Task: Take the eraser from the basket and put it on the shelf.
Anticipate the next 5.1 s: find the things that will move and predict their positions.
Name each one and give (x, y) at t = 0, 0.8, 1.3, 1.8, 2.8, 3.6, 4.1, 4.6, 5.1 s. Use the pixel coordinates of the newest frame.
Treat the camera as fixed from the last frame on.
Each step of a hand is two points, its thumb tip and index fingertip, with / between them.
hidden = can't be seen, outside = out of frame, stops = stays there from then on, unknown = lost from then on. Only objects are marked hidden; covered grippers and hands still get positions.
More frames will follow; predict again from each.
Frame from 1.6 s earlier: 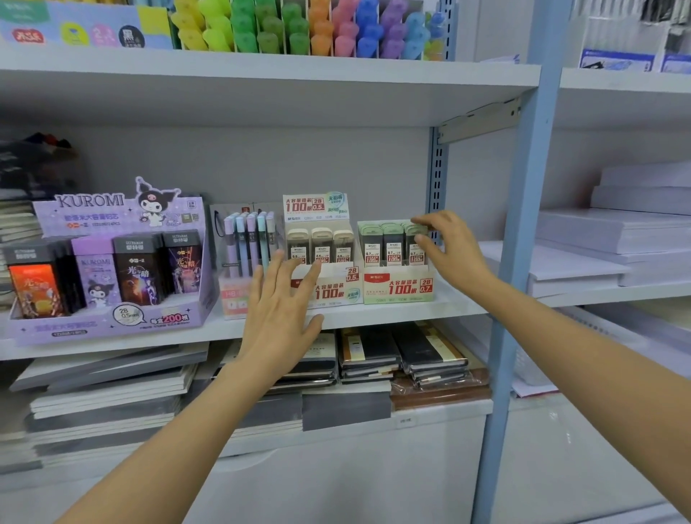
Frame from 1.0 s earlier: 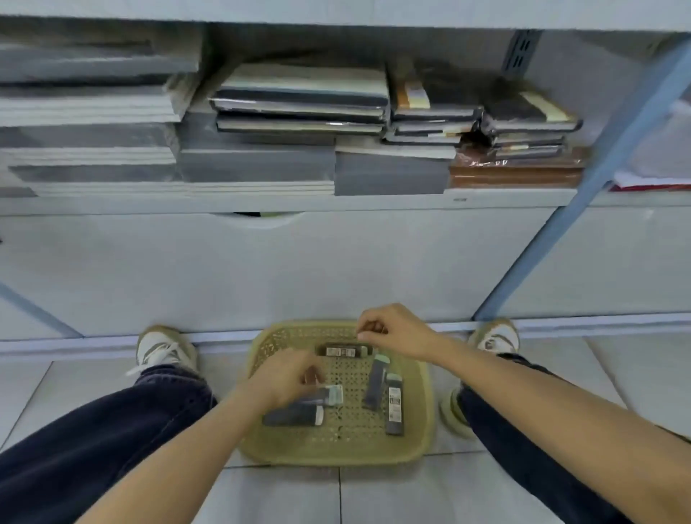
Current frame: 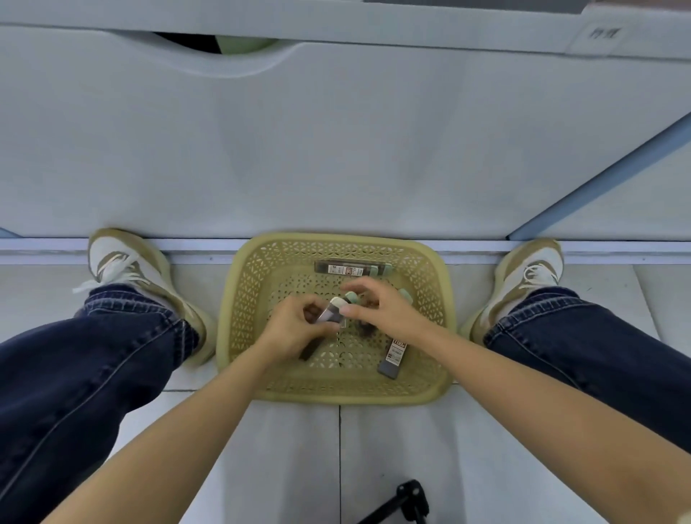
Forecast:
dark slim case with green cap: (339, 306) (308, 291) (304, 287) (334, 298) outside hidden hidden hidden hidden
dark slim case with white cap: (323, 326) (298, 296) (290, 296) (318, 308) (345, 81) hidden hidden hidden hidden
pair of dark slim cases with green caps: (352, 269) (347, 272) (355, 302) (353, 309) (501, 52) hidden hidden hidden hidden
left hand: (339, 331)/(334, 318) (309, 303)/(316, 307) (304, 289)/(306, 297) (337, 299)/(340, 302) outside/(446, 39) unknown
right hand: (340, 306)/(340, 290) (362, 286)/(369, 258) (362, 299)/(354, 289) (361, 293)/(364, 266) outside unknown

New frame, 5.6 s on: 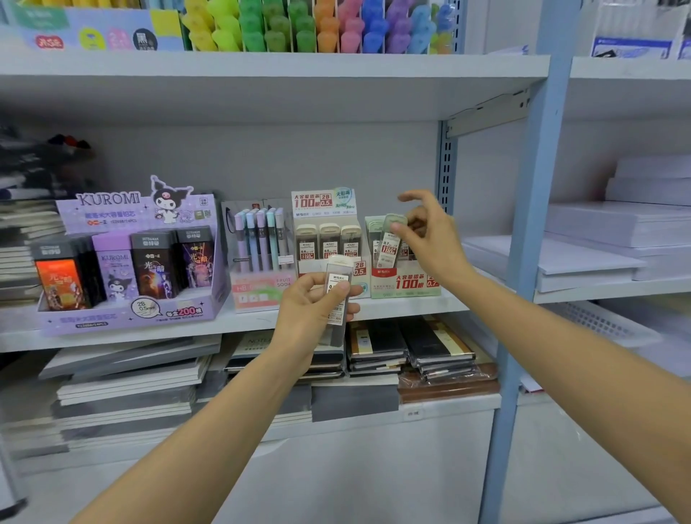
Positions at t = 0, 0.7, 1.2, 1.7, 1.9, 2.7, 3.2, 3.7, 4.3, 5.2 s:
dark slim case with white cap: (337, 295) (373, 219) (355, 234) (351, 243) stops
dark slim case with green cap: outside outside outside outside outside outside outside outside outside (401, 340)
dark slim case with green cap: outside outside outside outside outside outside outside outside outside (391, 338)
left hand: (346, 282)/(343, 278) (336, 273)/(328, 245) (332, 304)/(331, 257) (334, 309)/(337, 274) (338, 368)/(344, 354) outside outside outside outside (393, 353)/(389, 330)
right hand: (392, 223)/(395, 203) (385, 199)/(382, 191) (351, 219)/(349, 208) (353, 231)/(350, 215) (366, 324)/(359, 316) outside outside outside outside (410, 312)/(398, 311)

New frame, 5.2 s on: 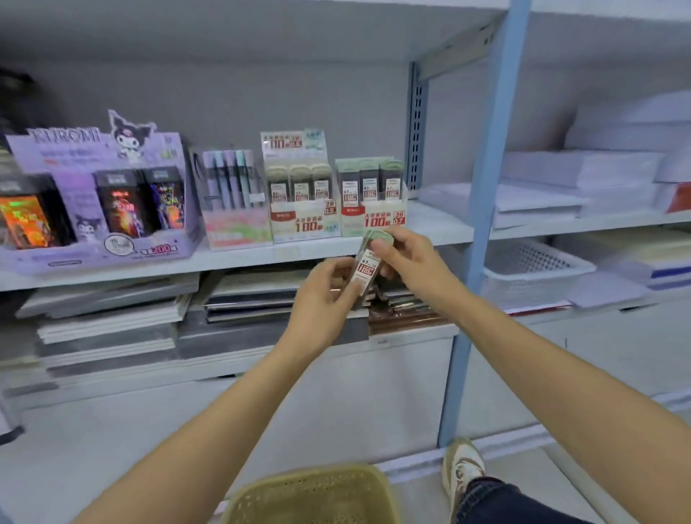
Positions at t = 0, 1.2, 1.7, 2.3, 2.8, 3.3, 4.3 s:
dark slim case with green cap: (367, 267) (361, 155) (363, 164) (378, 159) (377, 166) (393, 169) (389, 182)
dark slim case with green cap: (357, 265) (355, 157) (351, 167) (349, 189) stops
left hand: (360, 278)/(357, 260) (336, 232)/(340, 185) (337, 232)/(340, 184) (339, 232)/(345, 181) (339, 232)/(343, 186) (338, 232)/(343, 188) (281, 238)/(266, 186)
right hand: (375, 242)/(365, 242) (374, 128)/(366, 126) (364, 139)/(355, 130) (388, 136)/(381, 132) (380, 144)/(373, 138) (393, 148)/(385, 142) (352, 201)/(362, 159)

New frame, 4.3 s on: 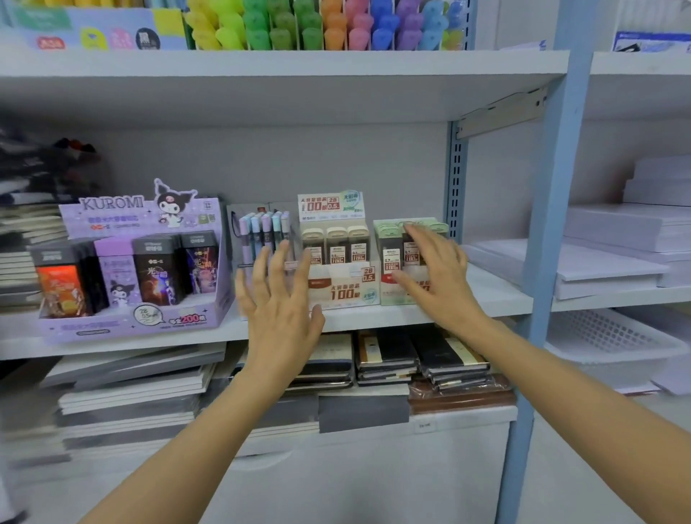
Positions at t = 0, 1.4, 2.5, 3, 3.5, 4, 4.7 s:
left hand: (316, 306)/(302, 252) (230, 318)/(232, 298) (191, 256)/(163, 219) (129, 286)/(70, 226) (194, 287)/(181, 236) (306, 300)/(302, 248) (370, 278)/(357, 228)
right hand: (394, 268)/(406, 223) (284, 277)/(281, 255) (264, 226)/(259, 209) (169, 244)/(176, 232) (306, 220)/(306, 198) (323, 242)/(318, 218) (429, 231)/(429, 215)

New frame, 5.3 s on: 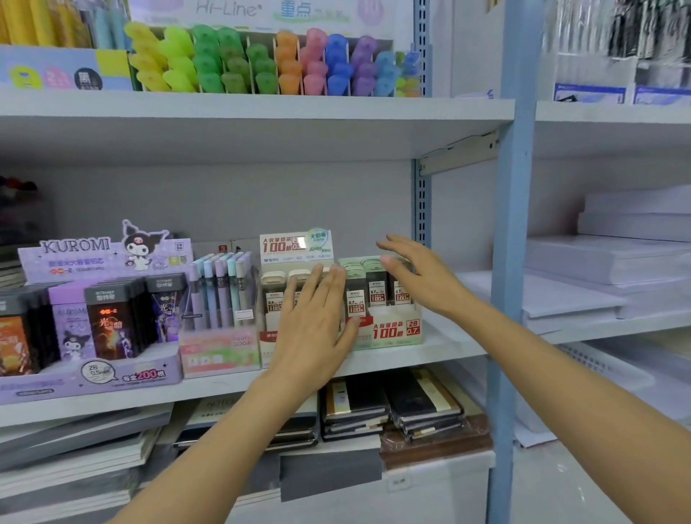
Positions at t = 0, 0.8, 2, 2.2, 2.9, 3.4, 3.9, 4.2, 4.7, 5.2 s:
dark slim case with green cap: hidden hidden (388, 255) (401, 258) (397, 258) (385, 274) (378, 288) stops
left hand: (358, 308)/(341, 259) (314, 330)/(304, 282) (321, 338)/(313, 285) (344, 337)/(343, 282) (347, 343)/(353, 290) (350, 342)/(355, 294) (348, 341)/(355, 292) (348, 342)/(354, 292) (349, 341)/(351, 285) (348, 337)/(333, 279)
right hand: (380, 257)/(377, 237) (348, 265)/(339, 237) (401, 233)/(403, 220) (412, 238)/(415, 225) (407, 237)/(404, 224) (389, 253)/(388, 241) (375, 274)/(375, 262) (371, 276)/(365, 255) (378, 267)/(375, 240) (375, 265)/(378, 235)

